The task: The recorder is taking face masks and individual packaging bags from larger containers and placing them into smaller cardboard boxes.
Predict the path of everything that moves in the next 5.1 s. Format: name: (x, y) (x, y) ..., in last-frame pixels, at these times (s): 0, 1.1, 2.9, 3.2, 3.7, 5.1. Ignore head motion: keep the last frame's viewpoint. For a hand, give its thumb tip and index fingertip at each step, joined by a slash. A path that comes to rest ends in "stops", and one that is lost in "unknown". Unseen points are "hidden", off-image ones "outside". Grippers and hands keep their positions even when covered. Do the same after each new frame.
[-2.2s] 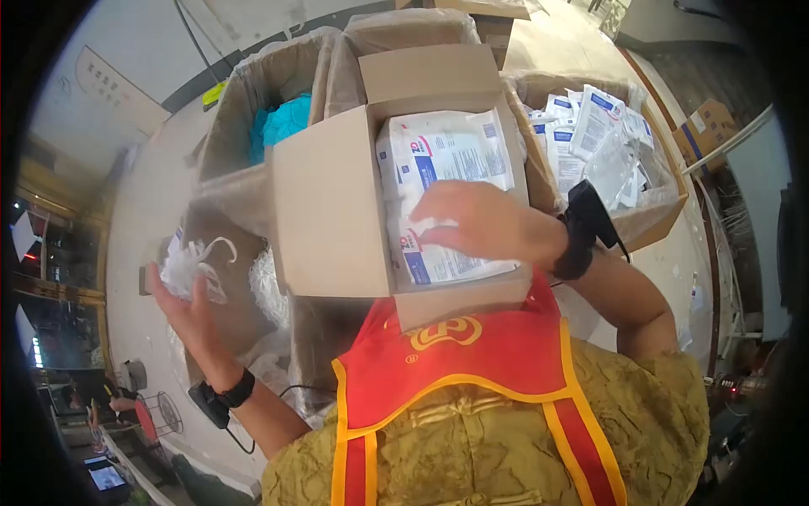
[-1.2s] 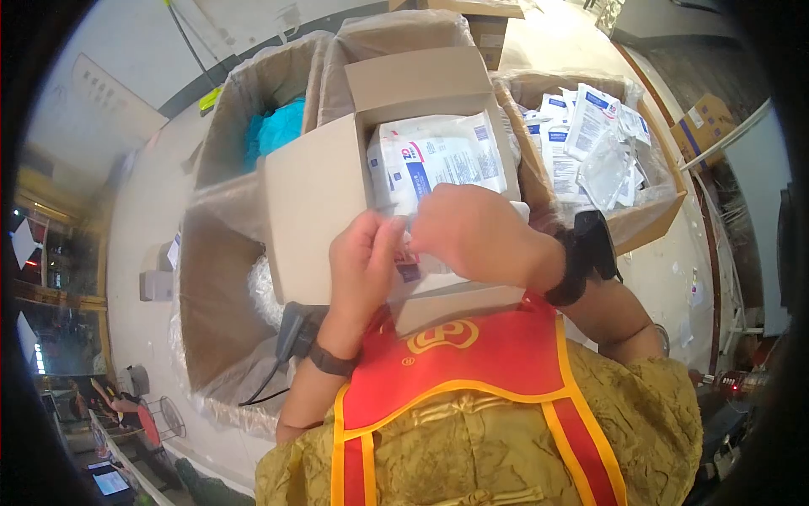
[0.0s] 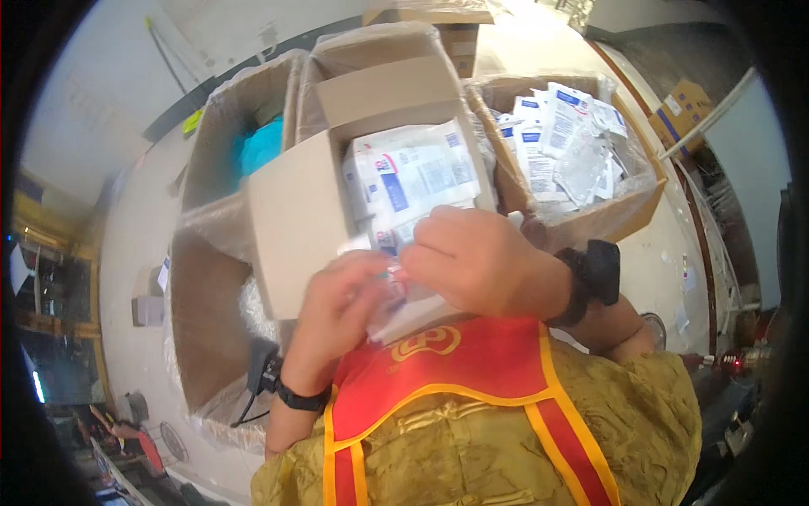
stack of teal face masks: hidden (268, 274) (337, 376) (330, 358) (246, 291) (346, 322)
white and blue mask packet: (417, 301) (452, 204) hidden hidden hidden hidden
white and blue mask packet: (415, 171) (392, 163) (448, 305) (446, 282) (440, 196) hidden
white and blue mask packet: hidden hidden (396, 170) (396, 170) (378, 161) (422, 267)
left hand: (382, 286)/(389, 268) (200, 267)/(198, 246) (368, 306)/(386, 277) (343, 280)/(348, 261) (188, 280)/(192, 275) (333, 213)/(338, 231)
right hand: (429, 277)/(422, 268) (408, 165)/(401, 144) (435, 272)/(436, 269) (433, 241)/(441, 238) (395, 154)/(391, 134) (429, 327)/(425, 318)

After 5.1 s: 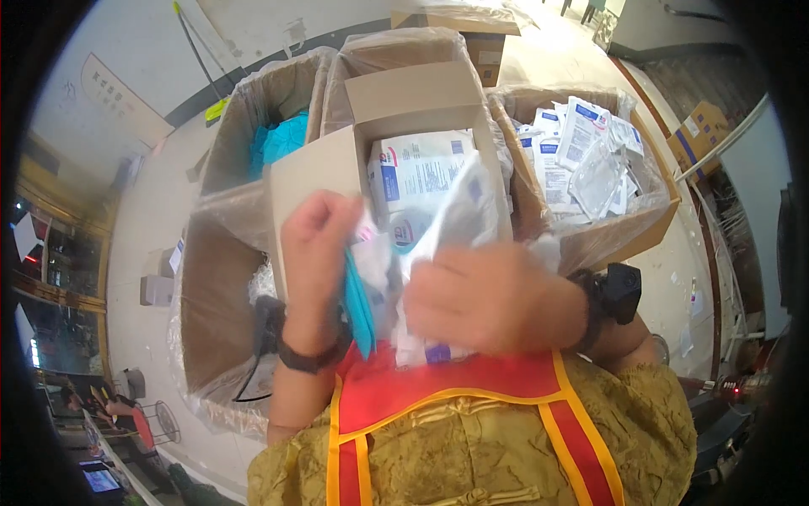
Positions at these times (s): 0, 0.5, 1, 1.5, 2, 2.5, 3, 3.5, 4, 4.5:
stack of teal face masks: (358, 307) (362, 307) (308, 269) (278, 295) (320, 295) (358, 295) (379, 313) (342, 305) (349, 274) (350, 249)
white and blue mask packet: (436, 259) (438, 307) (535, 265) (452, 205) (443, 206) hidden hidden hidden hidden hidden
white and blue mask packet: (423, 167) (423, 167) (423, 167) (423, 167) (395, 159) (454, 273) (443, 313) (459, 296) (555, 230) (563, 132)
left hand: (356, 201)/(359, 219) (367, 251)/(369, 212) (288, 245)/(286, 231) (212, 251)/(230, 257) (266, 230)/(289, 264) (372, 216)/(366, 193) (385, 220)/(384, 232) (347, 223)/(333, 190) (318, 268)/(317, 247) (326, 245)/(324, 227)
right hand: (438, 316)/(435, 307) (469, 304)/(455, 296) (547, 198)/(554, 200) (414, 151)/(419, 147) (418, 166)/(410, 144) (436, 219)/(416, 199) (447, 301)/(443, 294) (492, 270)/(482, 261) (583, 152)/(575, 155) (596, 128)/(611, 110)

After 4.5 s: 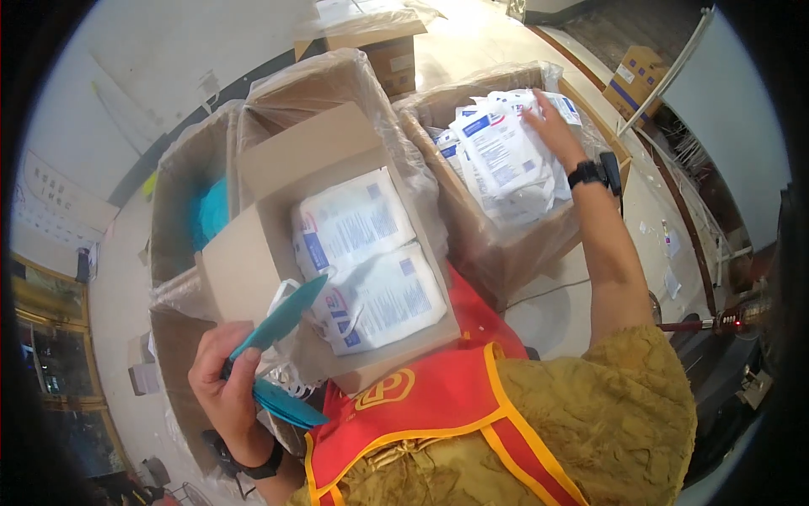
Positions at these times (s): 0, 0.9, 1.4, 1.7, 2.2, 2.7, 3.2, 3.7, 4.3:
stack of teal face masks: (278, 348) (290, 306) (255, 365) (236, 403) (288, 383) (316, 380) (293, 389) (326, 419) (327, 423)
white and blue mask packet: (354, 221) (354, 221) (354, 221) (357, 222) (315, 284) (380, 274) (359, 339) (361, 353) (342, 360)
left hand: (256, 351)/(248, 335) (261, 307)/(256, 287) (166, 327)/(187, 335) (142, 375)/(178, 393) (261, 304)/(250, 287) (268, 298)/(275, 313) (280, 328)/(263, 301) (325, 370)/(321, 339) (324, 371)/(325, 353)
right hand: (520, 114)/(533, 89) (491, 209)/(481, 196) (371, 215)/(363, 203) (352, 222)/(338, 195) (340, 277)/(318, 262) (338, 369)/(332, 360) (354, 338)/(351, 330) (350, 332)/(346, 327) (345, 360)/(336, 351)

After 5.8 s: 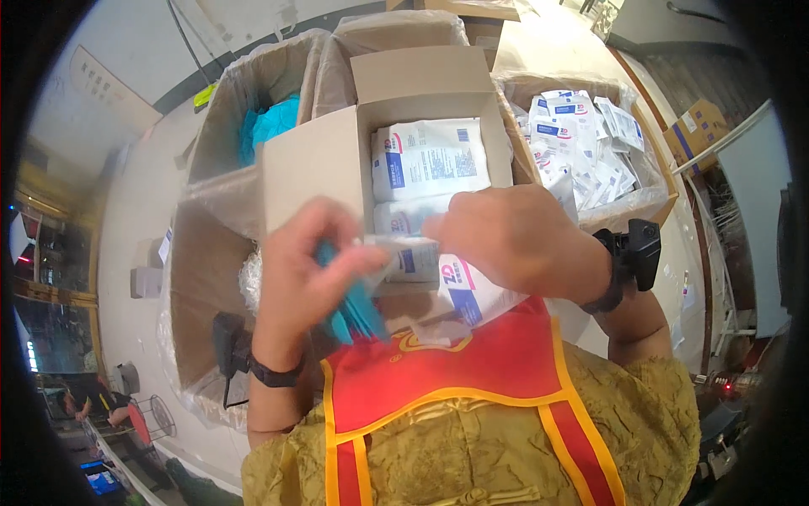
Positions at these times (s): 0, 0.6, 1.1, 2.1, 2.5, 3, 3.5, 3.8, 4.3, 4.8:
stack of teal face masks: (353, 307) (389, 311) (348, 307) (408, 278) (357, 202) (412, 197) (369, 226) (359, 236) (435, 307) (419, 295)
white and blue mask packet: (411, 243) (478, 210) (481, 283) (469, 315) (597, 156) (575, 151) stops
left hand: (348, 231)/(345, 244) (374, 223)/(363, 236) (343, 224)/(341, 210) (411, 283)/(420, 263) (331, 208)/(321, 204) (382, 200)/(371, 196) (276, 133)/(315, 141) (278, 135)/(318, 141) (355, 250)/(386, 225) (403, 263)/(375, 219)
right hand: (465, 243)/(456, 233) (447, 301)/(440, 289) (490, 257)/(492, 241) (464, 287)/(470, 281) (632, 124)/(632, 128) (535, 111)/(522, 61) (436, 211)/(437, 180) (397, 289)/(356, 194) (467, 320)/(432, 260) (443, 304)/(420, 227)

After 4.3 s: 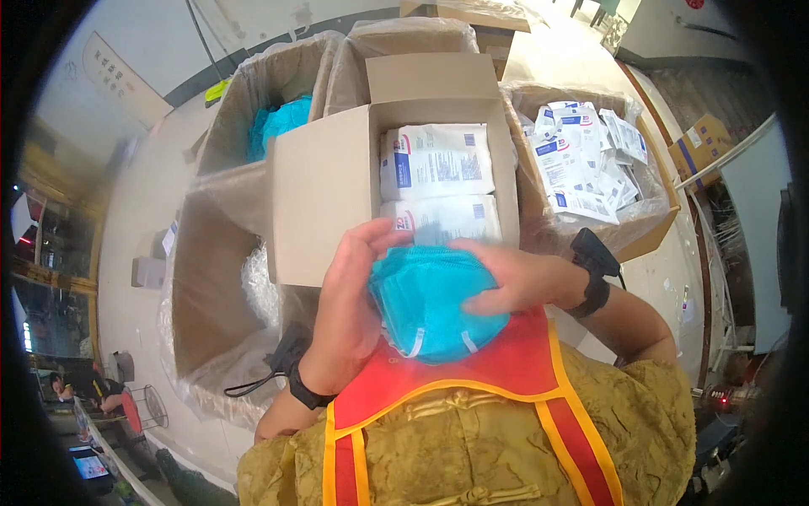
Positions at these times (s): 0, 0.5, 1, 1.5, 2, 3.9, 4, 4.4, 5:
stack of teal face masks: (436, 301) (421, 288) (402, 174) (357, 163) (365, 174) (440, 302) (439, 300) (430, 307) (417, 303)
left hand: (362, 241)/(393, 221) (408, 255)/(382, 214) (402, 249)/(395, 169) (381, 221)/(366, 167) (388, 213)/(384, 170) (373, 302)/(397, 278) (372, 303)/(397, 279) (372, 307)/(397, 275) (364, 317)/(382, 285)
right hand: (467, 315)/(435, 258) (445, 300)/(425, 224) (447, 192)/(413, 87) (463, 219)/(429, 72) (433, 179)/(417, 154) (445, 270)/(435, 245) (442, 269)/(437, 245) (446, 268)/(414, 246) (443, 249)/(441, 236)

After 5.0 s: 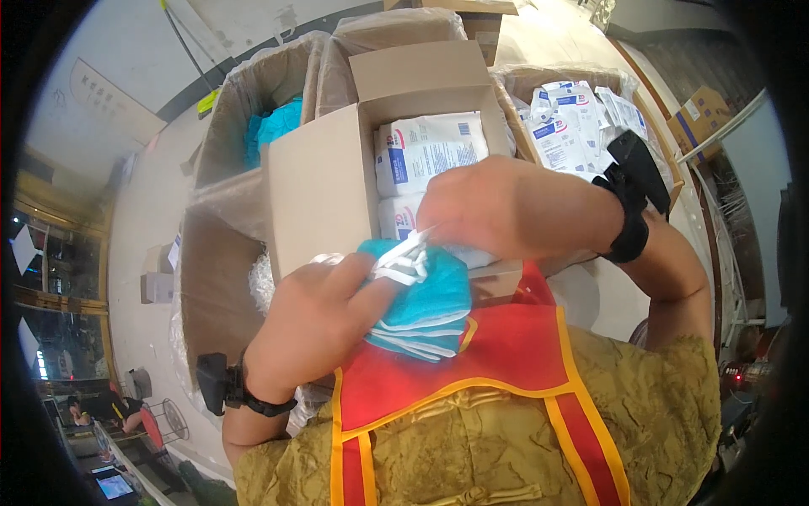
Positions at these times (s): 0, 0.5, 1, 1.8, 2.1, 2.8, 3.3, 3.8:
stack of teal face masks: (420, 301) (432, 308) (402, 302) (367, 294) (397, 305) (411, 320) (379, 331) (396, 318)
left hand: (369, 318)/(384, 285) (377, 302)/(384, 294) (358, 316)/(374, 278) (330, 308)/(345, 281) (351, 314)/(387, 298) (357, 323)/(387, 306) (333, 340)/(348, 322) (349, 325)/(380, 320)
right hand: (442, 245)/(439, 232) (436, 284)/(418, 267) (483, 286)/(493, 264) (532, 194)/(531, 202) (424, 229)/(409, 221) (434, 282)/(420, 264) (557, 299)/(557, 290) (469, 207)/(459, 204)

